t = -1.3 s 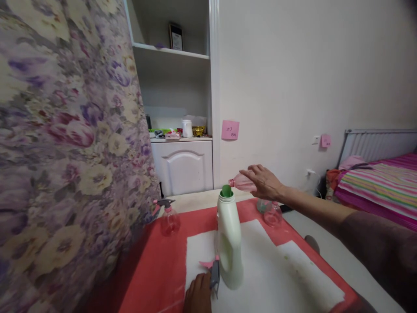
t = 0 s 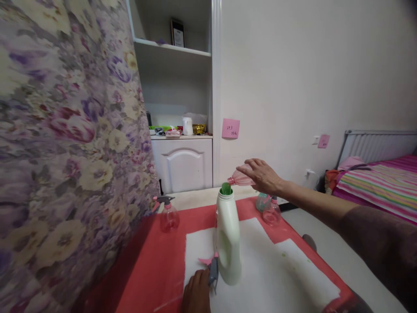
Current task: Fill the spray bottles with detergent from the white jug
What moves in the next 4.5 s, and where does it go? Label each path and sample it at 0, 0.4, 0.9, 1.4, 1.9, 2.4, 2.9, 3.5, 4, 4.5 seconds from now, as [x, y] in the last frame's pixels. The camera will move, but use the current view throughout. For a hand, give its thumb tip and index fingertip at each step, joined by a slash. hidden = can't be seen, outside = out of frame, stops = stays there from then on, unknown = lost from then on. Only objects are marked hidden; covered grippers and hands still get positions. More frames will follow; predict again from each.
clear pink spray bottle: [243, 178] [243, 178] [243, 178] [244, 174] [244, 175] [243, 175] [242, 174] [240, 173] [236, 174] [235, 175]
right hand: [254, 180]/[238, 169] [254, 180]/[238, 169] [256, 178]/[239, 168] [257, 175]/[240, 165] [256, 175]/[239, 166] [256, 175]/[238, 167] [255, 174]/[236, 167] [251, 170]/[234, 167] [240, 171]/[228, 172] [237, 175]/[227, 175]

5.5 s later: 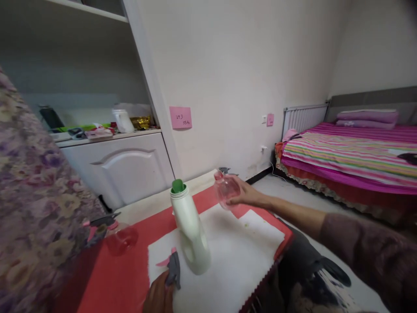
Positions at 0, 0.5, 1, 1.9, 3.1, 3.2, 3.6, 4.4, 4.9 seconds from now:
clear pink spray bottle: [227, 191] [242, 244] [245, 247] [247, 249] [252, 249] [255, 248] [254, 252] [251, 253] [251, 253]
grey and pink spray head with tube: hidden hidden [202, 254] [239, 224] [238, 227] [238, 226] stops
right hand: [228, 204]/[224, 180] [244, 261]/[240, 227] [246, 263]/[242, 229] [247, 262]/[243, 231] [251, 242]/[244, 225] [250, 235]/[242, 225] [245, 235]/[237, 232] [241, 236]/[241, 235] [241, 236]/[243, 232]

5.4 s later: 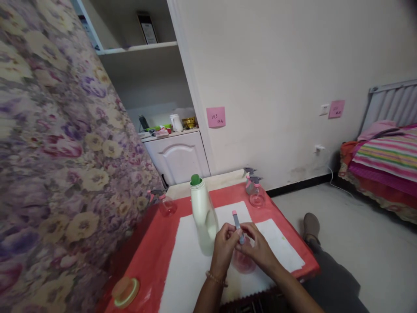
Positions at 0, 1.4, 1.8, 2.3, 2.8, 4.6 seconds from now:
left hand: [241, 230]/[238, 235] [242, 230]/[238, 236] [243, 230]/[239, 235] [235, 233]/[240, 235] [248, 267]/[240, 235] unknown
right hand: [237, 242]/[238, 232] [238, 239]/[238, 234] [240, 240]/[237, 233] [251, 249]/[248, 238] [255, 255]/[252, 244] [252, 267]/[248, 258]

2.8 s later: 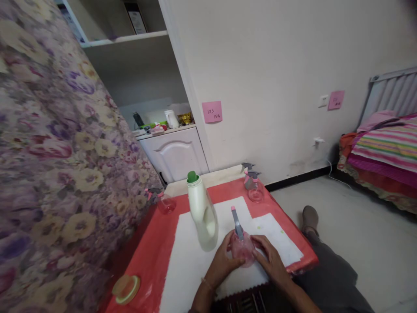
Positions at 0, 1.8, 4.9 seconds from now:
clear pink spray bottle: [243, 250] hidden [160, 217]
grey and pink spray head with tube: [238, 225] hidden [149, 204]
right hand: [254, 250]/[251, 239] [251, 262]/[247, 253] [245, 255]/[243, 251]

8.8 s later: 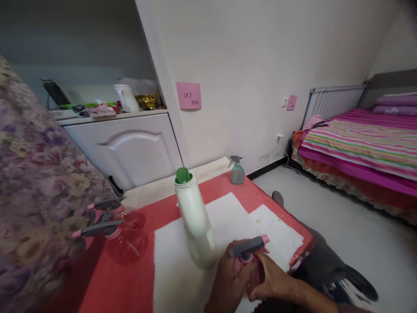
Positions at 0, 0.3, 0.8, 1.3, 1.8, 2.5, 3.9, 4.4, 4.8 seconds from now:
grey and pink spray head with tube: [248, 248] [244, 246] [244, 239] [243, 241] [240, 243] stops
left hand: [256, 265]/[254, 246] [251, 261]/[248, 247] [246, 259]/[247, 242] [251, 263]/[248, 247] [251, 264]/[247, 243] [248, 261]/[248, 247] [249, 260]/[245, 243] [248, 262]/[247, 251] [250, 263]/[248, 249]
right hand: [250, 305]/[238, 254] [255, 299]/[237, 249] [257, 298]/[238, 246] [252, 303]/[235, 245] stops

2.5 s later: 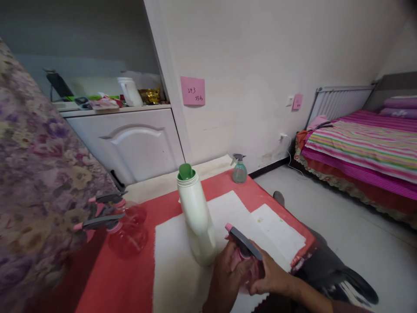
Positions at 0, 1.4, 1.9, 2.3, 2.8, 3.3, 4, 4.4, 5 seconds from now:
grey and pink spray head with tube: [244, 243] [243, 242] [244, 242] [244, 242] [244, 242] [243, 241] [237, 242] [217, 242] [217, 247]
left hand: [250, 260]/[250, 246] [251, 259]/[247, 242] [250, 261]/[250, 250] [252, 262]/[250, 248] [250, 262]/[251, 252] [251, 263]/[252, 250] [251, 255]/[246, 245] [230, 251]/[226, 235] [226, 262]/[227, 242]

